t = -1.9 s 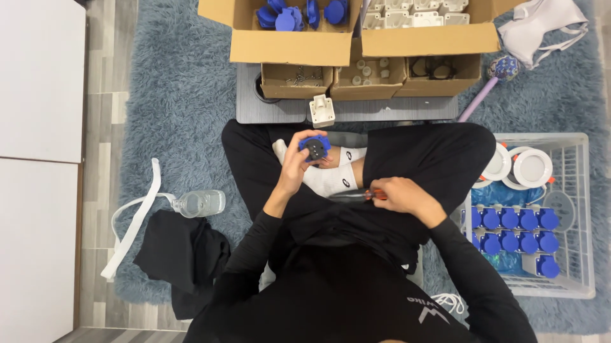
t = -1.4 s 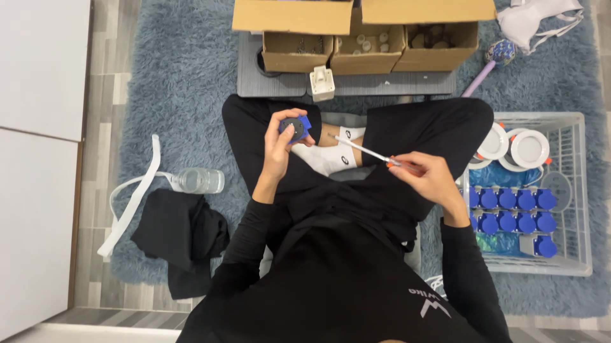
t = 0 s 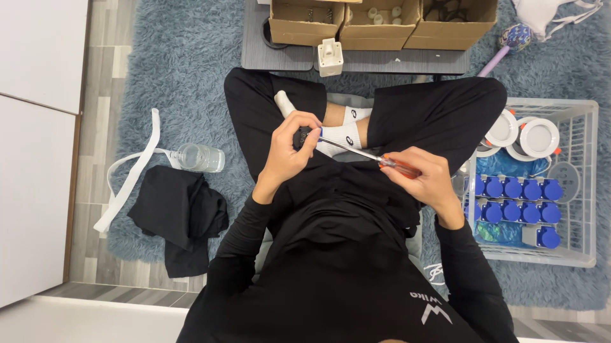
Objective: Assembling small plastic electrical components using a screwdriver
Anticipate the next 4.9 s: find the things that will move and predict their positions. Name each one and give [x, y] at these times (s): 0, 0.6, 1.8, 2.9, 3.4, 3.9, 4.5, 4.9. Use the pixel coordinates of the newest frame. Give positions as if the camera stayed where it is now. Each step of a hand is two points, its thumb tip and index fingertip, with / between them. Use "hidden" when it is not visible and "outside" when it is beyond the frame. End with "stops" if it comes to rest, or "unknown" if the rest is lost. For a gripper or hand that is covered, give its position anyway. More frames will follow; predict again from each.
blue socket with hinged lid and black terminal block: [305, 138] [304, 139] [298, 131] [293, 130] [291, 125] stops
orange-handled screwdriver: [376, 159] [370, 163] [362, 162] [357, 160] stops
left hand: [320, 129]/[320, 131] [320, 127]/[317, 137] [312, 117]/[311, 131] [309, 114]/[304, 128] [307, 111]/[303, 123] [312, 115]/[306, 127] stops
right hand: [385, 167]/[388, 157] [376, 172]/[377, 161] [365, 171]/[366, 160] [360, 167]/[362, 155] [361, 174]/[361, 163] [362, 171]/[362, 161] [358, 173]/[356, 164] [358, 171]/[358, 158]

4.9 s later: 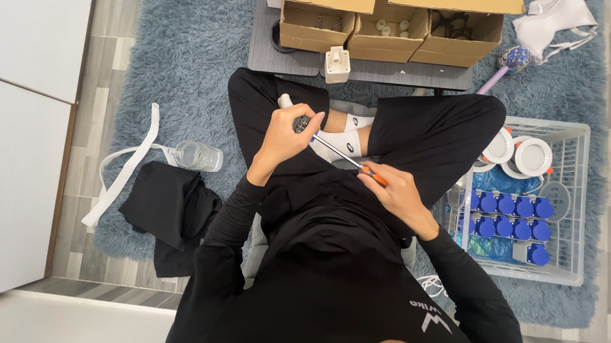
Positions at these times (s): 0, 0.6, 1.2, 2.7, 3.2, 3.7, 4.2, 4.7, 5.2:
blue socket with hinged lid and black terminal block: [303, 126] [302, 125] [302, 125] [307, 122] [304, 122] [301, 122] [301, 121] [290, 111] [305, 117]
orange-handled screwdriver: [358, 166] [356, 168] [355, 171] [358, 171] [358, 166] [353, 172] [354, 166] [350, 171] [341, 187]
left hand: [320, 114]/[315, 127] [320, 113]/[314, 127] [321, 113]/[314, 126] [325, 114]/[318, 127] [321, 110]/[317, 125] [319, 108]/[314, 124] [317, 107]/[312, 123] [307, 106]/[303, 110] [315, 118]/[316, 103]
right hand: [360, 177]/[361, 164] [361, 177]/[357, 168] [360, 178]/[356, 171] [364, 178]/[357, 179] [359, 178]/[358, 165] [357, 178]/[352, 177] [356, 177]/[355, 165] [355, 183]/[352, 172] [350, 179]/[350, 174]

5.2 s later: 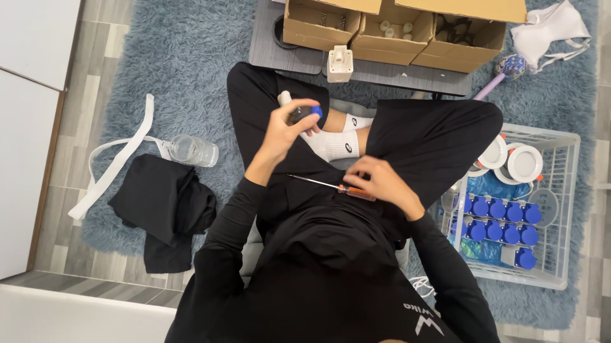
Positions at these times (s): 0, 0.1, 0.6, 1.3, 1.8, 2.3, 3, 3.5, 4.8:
blue socket with hinged lid and black terminal block: [305, 115] [316, 123] [342, 143] [343, 148] [344, 149] [344, 151] [347, 150] [346, 152] [355, 137]
left hand: [316, 117]/[317, 102] [316, 110]/[328, 112] [339, 123]/[352, 134] [336, 122]/[355, 145] [334, 124]/[348, 158] [341, 123]/[355, 144] [339, 126]/[355, 137] [340, 128]/[350, 150] [362, 154]/[361, 122]
right hand: [347, 180]/[348, 175] [349, 166]/[351, 156] [330, 155]/[345, 122] [366, 140]/[354, 132] [372, 134]/[361, 135] [336, 167]/[350, 134] [337, 167]/[356, 133] [359, 169]/[359, 141] [358, 142]/[363, 123]

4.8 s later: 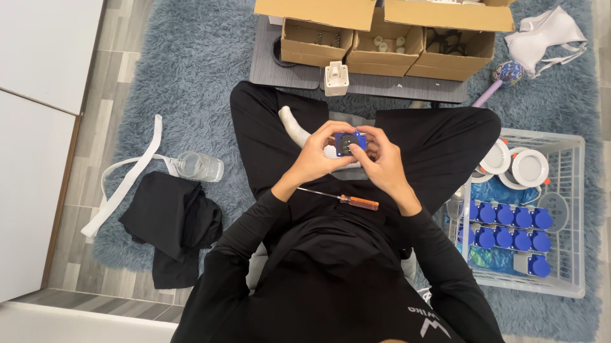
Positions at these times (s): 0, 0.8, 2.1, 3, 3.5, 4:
blue socket with hinged lid and black terminal block: [350, 144] [353, 143] [351, 138] [350, 142] [353, 138] [349, 127]
left hand: [358, 160]/[355, 129] [355, 157]/[354, 126] [346, 143]/[348, 124] [340, 135]/[347, 124] [353, 154]/[351, 126] [350, 138]/[347, 113]

